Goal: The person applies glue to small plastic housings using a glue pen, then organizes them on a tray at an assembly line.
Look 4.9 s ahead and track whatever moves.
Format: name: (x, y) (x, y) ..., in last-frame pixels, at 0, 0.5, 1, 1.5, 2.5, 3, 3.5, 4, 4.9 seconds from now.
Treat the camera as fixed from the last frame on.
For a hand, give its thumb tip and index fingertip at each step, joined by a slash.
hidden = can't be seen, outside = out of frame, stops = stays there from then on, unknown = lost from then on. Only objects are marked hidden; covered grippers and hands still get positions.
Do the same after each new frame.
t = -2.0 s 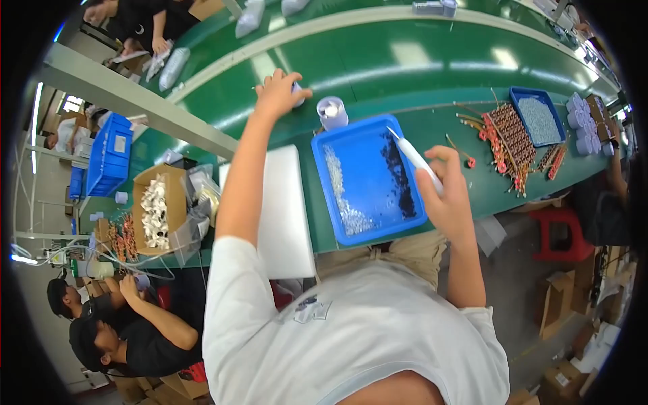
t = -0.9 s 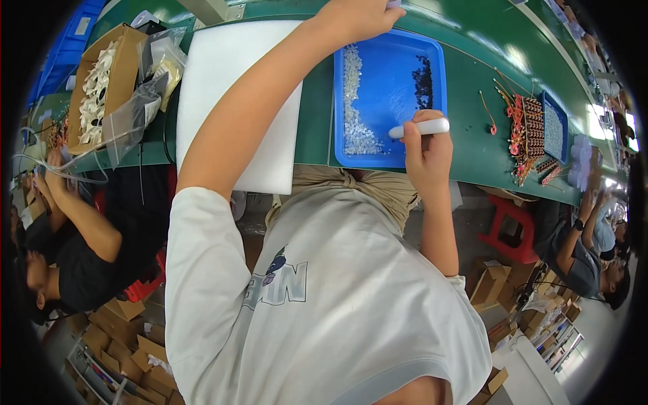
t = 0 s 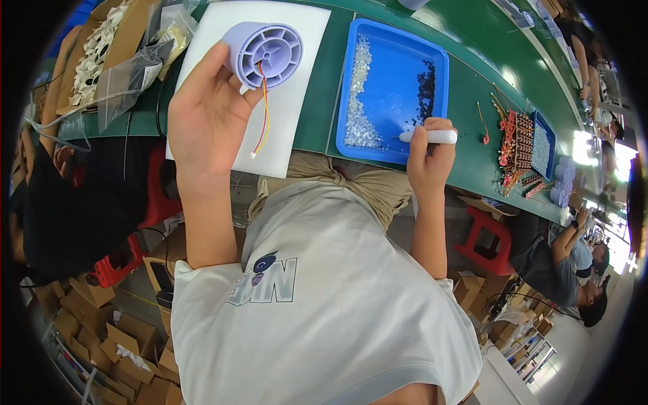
white glue pen: (428, 137) (350, 113) (360, 128) (362, 146) (387, 170) (525, 114) (495, 142) (427, 101) (415, 126)
lavender plastic housing: (263, 56) (139, 131) (169, 147) (221, 150) hidden (556, 129) outside outside outside
lavender plastic housing: hidden hidden hidden hidden hidden outside outside outside (215, 65)
left hand: (209, 47)/(236, 35) (165, 117)/(183, 96) (221, 125)/(243, 109) (260, 128)/(282, 115) (412, 110)/(371, 73) (406, 104)/(429, 49) (395, 8)/outside outside (178, 60)/(218, 16)
right hand: (415, 127)/(426, 128) (336, 106)/(347, 98) (360, 123)/(368, 100) (363, 152)/(375, 122) (396, 159)/(376, 174) (520, 140)/(496, 127) (504, 150)/(482, 138) (430, 108)/(434, 99) (410, 119)/(415, 121)

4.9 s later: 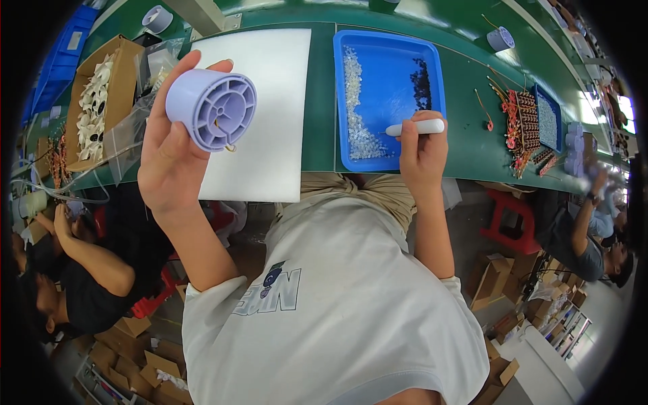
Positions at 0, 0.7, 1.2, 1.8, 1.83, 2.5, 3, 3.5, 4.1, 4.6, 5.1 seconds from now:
white glue pen: (415, 128) (443, 126) (430, 114) (335, 116) (342, 119) (329, 108) (311, 117) (332, 147) (336, 146) (383, 203) (395, 131)
lavender plastic housing: (211, 109) (205, 145) (206, 172) (181, 192) (187, 190) (203, 185) (190, 188) (213, 180) (229, 167) (412, 261) (421, 104)
left hand: (174, 123)/(201, 63) (145, 157)/(198, 99) (153, 179)/(199, 122) (193, 170)/(208, 152) (197, 166)/(215, 150) (204, 169)/(223, 153) (196, 174)/(213, 157) (222, 165)/(237, 147) (237, 157)/(248, 140) (389, 162)/(337, 156) (377, 90)/(341, 55)
right hand: (410, 121)/(414, 122) (436, 117)/(441, 118) (424, 108)/(429, 107) (324, 111)/(327, 106) (331, 112)/(333, 107) (321, 106)/(325, 102) (302, 114)/(304, 107) (336, 147)/(335, 121) (341, 151)/(343, 127) (377, 209)/(364, 208) (402, 147)/(381, 146)

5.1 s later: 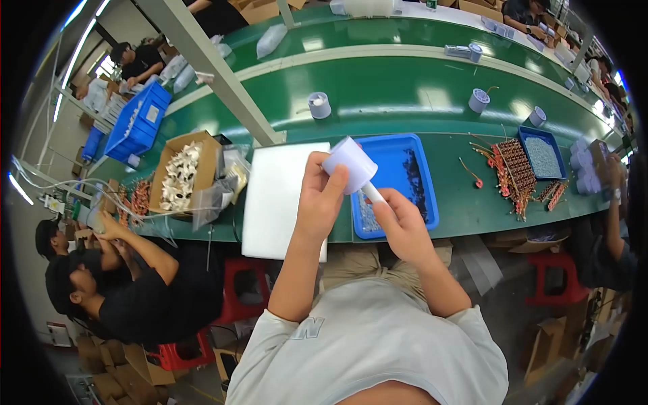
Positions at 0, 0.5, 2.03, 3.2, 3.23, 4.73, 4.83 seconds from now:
white glue pen: (374, 194) (435, 145) (406, 187) (433, 188) (433, 189) (343, 190) (343, 195)
lavender plastic housing: (350, 165) (379, 179) (331, 121) stops
lavender plastic housing: (319, 105) (319, 105) (246, 167) (256, 214) (257, 214) (292, 217) (305, 214)
left hand: (343, 167)/(327, 153) (378, 196)/(368, 169) (224, 176)/(238, 145) (230, 220)/(244, 200) (231, 220)/(244, 201) (268, 223)/(277, 211) (278, 218)/(288, 208)
right hand: (378, 203)/(369, 207) (450, 153)/(429, 152) (398, 184)/(400, 182) (425, 181)/(430, 183) (425, 182)/(430, 184) (337, 187)/(339, 181) (338, 191)/(341, 183)

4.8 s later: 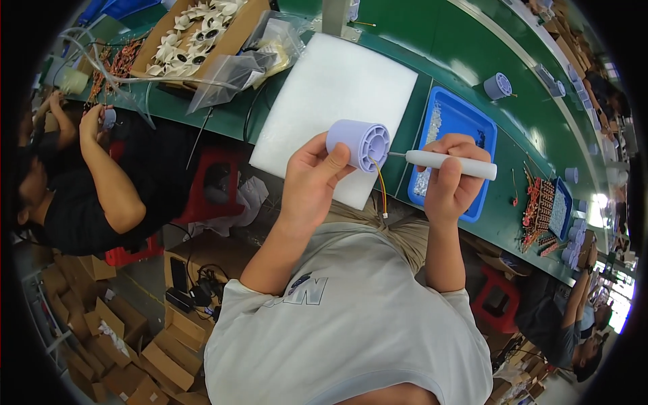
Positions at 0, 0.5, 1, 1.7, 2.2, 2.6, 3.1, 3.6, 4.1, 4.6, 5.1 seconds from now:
white glue pen: (451, 164) (453, 174) (469, 165) (487, 155) (548, 175) (498, 202) (477, 182) (472, 181) (467, 177) (474, 178) (495, 194)
lavender plastic housing: (358, 145) (374, 150) (401, 164) (423, 77) (426, 91) (391, 26) (458, 60) (514, 103) stops
lavender plastic housing: (353, 10) (353, 10) (353, 10) (353, 10) (353, 10) (353, 10) (478, 46) (283, 91) (277, 107) (276, 117) (273, 122)
left hand: (343, 144)/(353, 131) (364, 149)/(376, 140) (442, 176)/(432, 167) (461, 118)/(449, 81) (442, 123)/(459, 75) (393, 40)/(408, 15) (461, 59)/(464, 22) (278, 99)/(285, 69) (254, 116)/(268, 87) (248, 121)/(266, 96) (248, 129)/(266, 104)
right hand: (448, 157)/(452, 148) (444, 172)/(458, 160) (415, 213)/(414, 200) (502, 178)/(487, 166) (555, 179)/(540, 169) (507, 203)/(492, 196) (474, 187)/(482, 180) (466, 175)/(473, 174) (459, 172)/(467, 171) (466, 171)/(474, 172) (492, 183)/(498, 188)

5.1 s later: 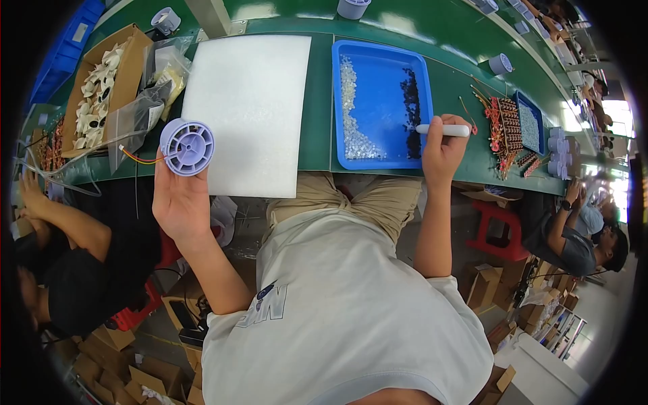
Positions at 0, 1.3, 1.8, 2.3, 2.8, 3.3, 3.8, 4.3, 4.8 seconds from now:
white glue pen: (443, 130) (380, 85) (355, 102) (383, 140) (373, 209) (442, 209) (400, 145) (391, 54) (432, 127)
lavender plastic housing: (187, 146) (186, 164) (259, 142) (303, 151) (354, 211) (481, 174) (325, 99) (302, 69) (305, 41)
left hand: (157, 167)/(167, 136) (150, 192)/(158, 161) (221, 149)/(241, 138) (274, 150)/(295, 145) (327, 233)/(337, 211) (484, 156)/(472, 184) (347, 120)/(321, 79) (316, 102)/(298, 41) (278, 16)/outside
right hand: (436, 119)/(445, 122) (365, 77)/(378, 74) (338, 86)/(359, 78) (366, 134)/(391, 119) (371, 216)/(371, 205) (451, 190)/(426, 199) (406, 157)/(394, 153) (415, 56)/(374, 58) (435, 134)/(419, 130)

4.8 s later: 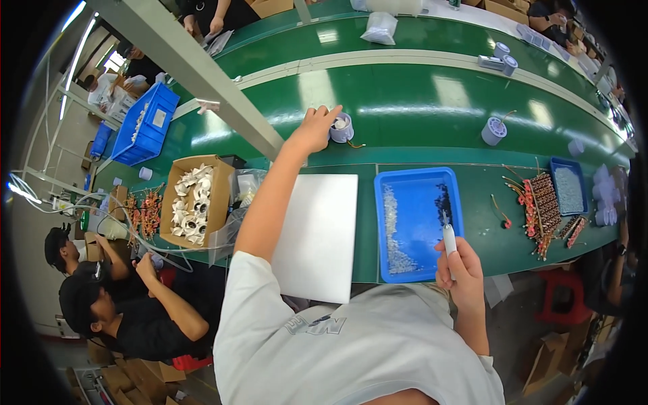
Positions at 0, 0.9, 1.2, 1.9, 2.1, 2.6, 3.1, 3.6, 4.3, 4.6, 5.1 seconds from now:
white glue pen: (450, 246) (435, 240) (429, 239) (428, 240) (442, 240) (469, 239) (464, 235) (457, 237) (434, 232) (363, 235) (359, 250)
lavender plastic housing: (354, 205) (376, 169) stops
lavender plastic housing: (341, 128) (251, 233) (247, 250) (255, 254) (257, 256) (267, 252) (269, 252) (268, 257) (266, 262) (273, 275) (306, 261)
left hand: (333, 142)/(336, 113) (222, 243)/(236, 216) (221, 260)/(234, 240) (226, 265)/(241, 243) (229, 265)/(244, 244) (237, 261)/(253, 238) (241, 260)/(255, 239) (238, 267)/(251, 245) (242, 275)/(243, 257) (253, 282)/(255, 266) (284, 262)/(297, 251)
right hand: (451, 252)/(439, 249) (430, 238)/(434, 232) (424, 238)/(426, 233) (423, 240)/(427, 234) (438, 238)/(440, 234) (464, 233)/(470, 231) (458, 231)/(466, 227) (446, 233)/(455, 231) (428, 227)/(434, 221) (358, 233)/(362, 226) (357, 251)/(359, 236)

